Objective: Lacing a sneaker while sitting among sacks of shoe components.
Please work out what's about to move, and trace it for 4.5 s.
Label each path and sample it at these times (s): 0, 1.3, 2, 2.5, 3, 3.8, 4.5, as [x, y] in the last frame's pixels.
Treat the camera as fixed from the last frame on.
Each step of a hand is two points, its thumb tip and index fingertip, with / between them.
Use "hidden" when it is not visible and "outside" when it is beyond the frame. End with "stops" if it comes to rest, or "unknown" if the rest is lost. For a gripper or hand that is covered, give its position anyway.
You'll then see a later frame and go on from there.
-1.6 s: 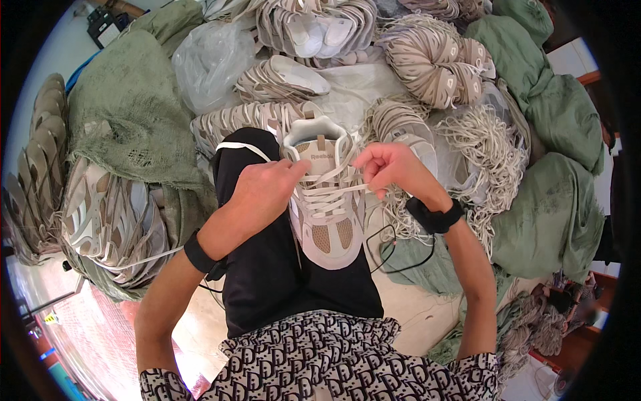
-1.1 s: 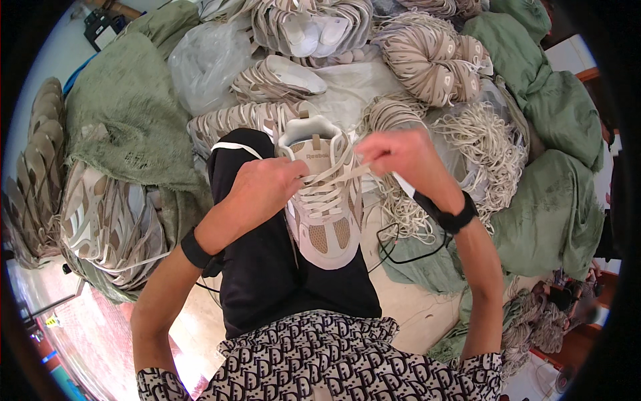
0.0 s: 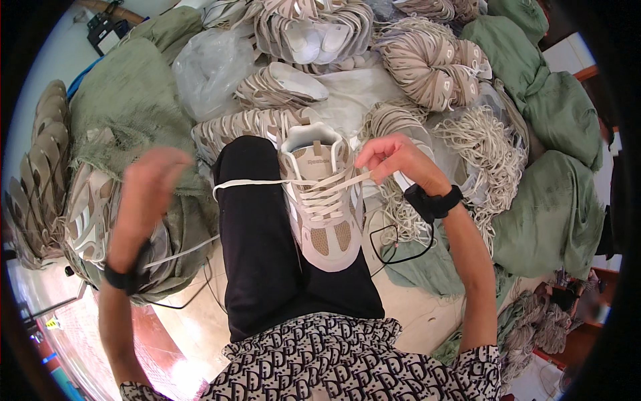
cream flat shoelace: [320, 188] [313, 196] [319, 190] [318, 191] [337, 199] [331, 203] [319, 207]
left hand: [178, 167]/[181, 160] [237, 179]/[234, 177] [198, 161]/[203, 152] [188, 111]/[203, 95] [317, 151]/[321, 128] [154, 47]/[178, 42] [26, 136]/[29, 130]
right hand: [374, 175]/[358, 167] [353, 193]/[354, 191] [355, 176]/[352, 163] [337, 175]/[339, 175] [325, 88]/[309, 74] [380, 121]/[373, 71] [577, 177]/[574, 167]

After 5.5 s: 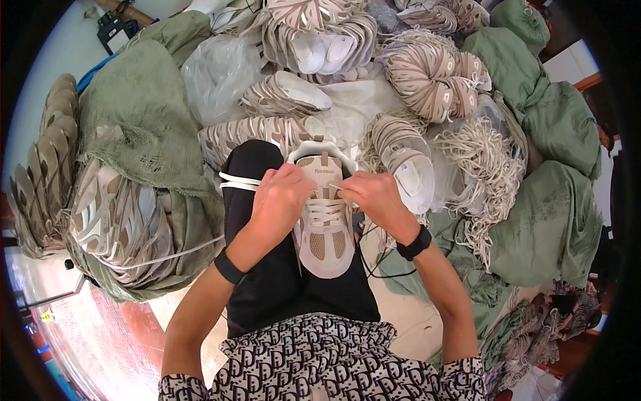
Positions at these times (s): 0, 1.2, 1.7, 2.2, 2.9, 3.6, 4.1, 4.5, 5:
cream flat shoelace: [324, 208] [322, 209] [322, 209] [321, 212] [322, 211] [306, 209] [309, 213] [310, 214] [319, 221]
left hand: [305, 193]/[309, 186] [303, 193]/[307, 189] [303, 193]/[307, 190] [306, 195]/[307, 193] [299, 194]/[310, 181] [291, 197]/[292, 184] [296, 215]/[304, 200] [288, 193]/[296, 194] [289, 223]/[297, 223]
right hand: [348, 195]/[341, 188] [332, 196]/[334, 193] [327, 191]/[328, 183] [327, 193]/[325, 180] [328, 189]/[326, 180] [285, 181]/[298, 174] [293, 186]/[301, 179] [290, 188]/[301, 181] [310, 193]/[302, 173]

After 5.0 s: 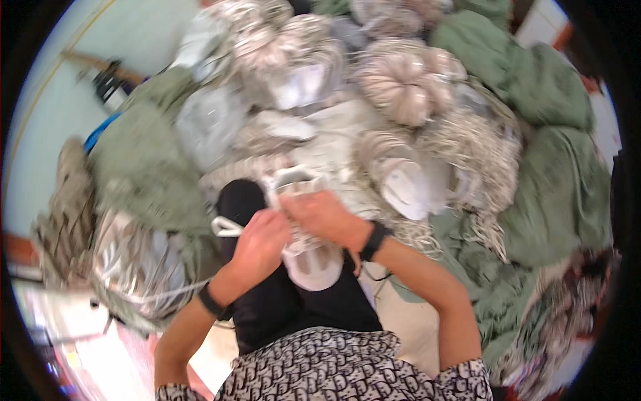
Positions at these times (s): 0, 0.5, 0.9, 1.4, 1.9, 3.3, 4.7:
cream flat shoelace: [303, 238] [306, 234] [300, 241] [288, 234] [301, 231] [303, 222] [302, 219]
left hand: [276, 243]/[282, 242] [292, 217]/[292, 210] [290, 219]/[296, 206] [281, 209]/[281, 197] [253, 215]/[253, 211] [280, 224]/[279, 219] [273, 216]/[281, 214]
right hand: [293, 215]/[282, 199] [299, 208]/[291, 191] [290, 209]/[283, 192] [280, 204]/[285, 197] [294, 201]/[287, 189] [335, 199]/[320, 172] [387, 161]/[376, 151]

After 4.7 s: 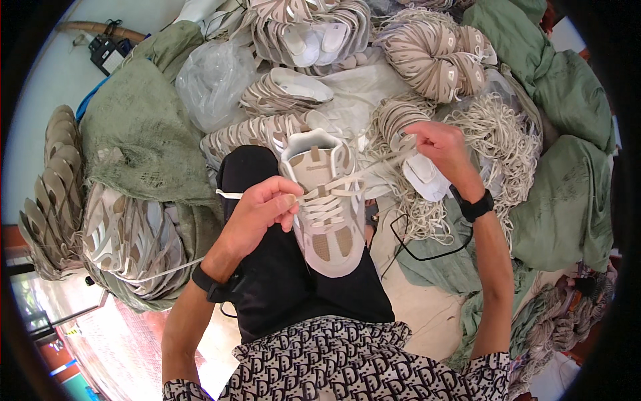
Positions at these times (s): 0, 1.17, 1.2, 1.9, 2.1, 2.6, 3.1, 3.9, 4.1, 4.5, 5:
cream flat shoelace: [322, 202] [316, 207] [317, 208] [318, 216] [320, 211] [323, 209] [331, 199] [333, 203] stops
left hand: [290, 197]/[298, 194] [294, 189]/[301, 175] [294, 190]/[302, 175] [301, 203]/[305, 194] [303, 198]/[306, 186] [314, 198]/[316, 183] [316, 203]/[323, 194] [313, 197]/[320, 189] [314, 196]/[320, 188] [316, 195]/[322, 189] [321, 199]/[327, 192]
right hand: [424, 142]/[413, 128] [335, 234]/[332, 231] [334, 235]/[332, 231] [342, 222]/[331, 212] [347, 214]/[336, 201] [339, 188]/[338, 176] [358, 174]/[364, 171] [430, 124]/[428, 121] [438, 117]/[440, 120] [448, 113]/[447, 100] unknown

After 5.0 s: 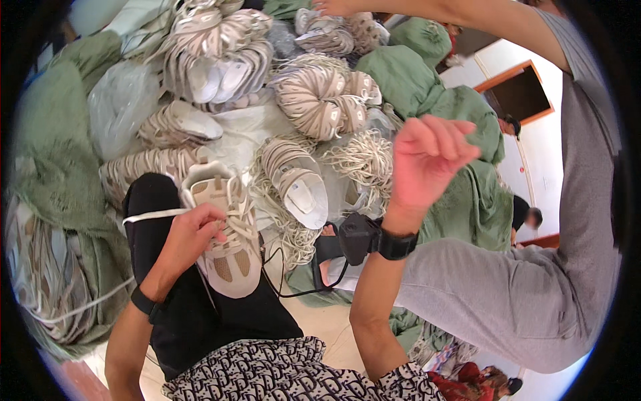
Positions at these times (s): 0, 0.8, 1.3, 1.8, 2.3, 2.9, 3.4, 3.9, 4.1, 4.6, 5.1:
cream flat shoelace: [229, 228] [230, 229] [222, 246] [191, 213] [224, 218] [228, 229] [228, 231] [224, 233] [221, 235] [226, 228] [225, 229]
left hand: [216, 227]/[221, 220] [229, 232]/[232, 218] [227, 237]/[232, 216] [220, 234]/[229, 218] [218, 237]/[229, 234] [212, 235]/[221, 229] [208, 233]/[220, 227] [206, 221]/[210, 206] [206, 224]/[213, 207] [209, 227]/[217, 210] [210, 218]/[216, 202]
right hand: [481, 151]/[473, 128] [410, 67]/[378, 36] [139, 158]/[134, 150] [137, 256]/[131, 244] [145, 320]/[140, 304] [424, 154]/[419, 132] [414, 151]/[405, 130] [235, 217]/[232, 209] [227, 218]/[231, 213] [253, 213]/[255, 213] [254, 215]/[259, 215]

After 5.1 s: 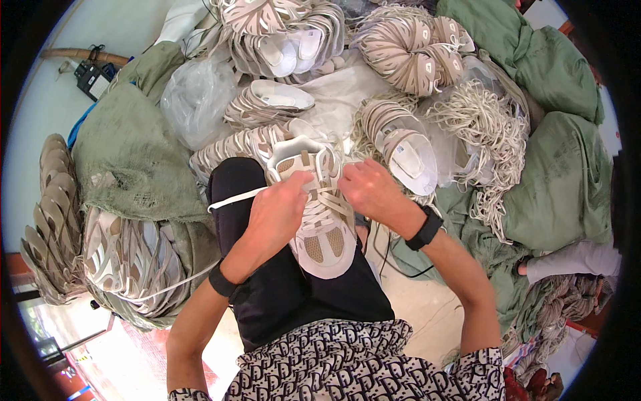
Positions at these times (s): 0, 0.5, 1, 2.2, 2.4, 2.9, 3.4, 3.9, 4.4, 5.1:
cream flat shoelace: [316, 206] [311, 206] [307, 202] [311, 202] [308, 204] [295, 206] [304, 204] [295, 224] [306, 224] [308, 217]
left hand: [299, 196]/[304, 178] [287, 193]/[288, 187] [226, 182]/[224, 180] [164, 200]/[172, 186] [112, 205]/[117, 191] [50, 244]/[52, 239] [252, 188]/[253, 183] [280, 215]/[278, 214] [282, 225]/[283, 213] [300, 193]/[297, 192]
right hand: [348, 188]/[354, 188] [335, 187]/[337, 184] [336, 186]/[333, 182] [369, 163]/[366, 165] [434, 139]/[420, 124] [535, 126]/[532, 121] [332, 187]/[328, 184] [296, 219]/[294, 220] [325, 208]/[320, 204] [333, 221]/[334, 216]

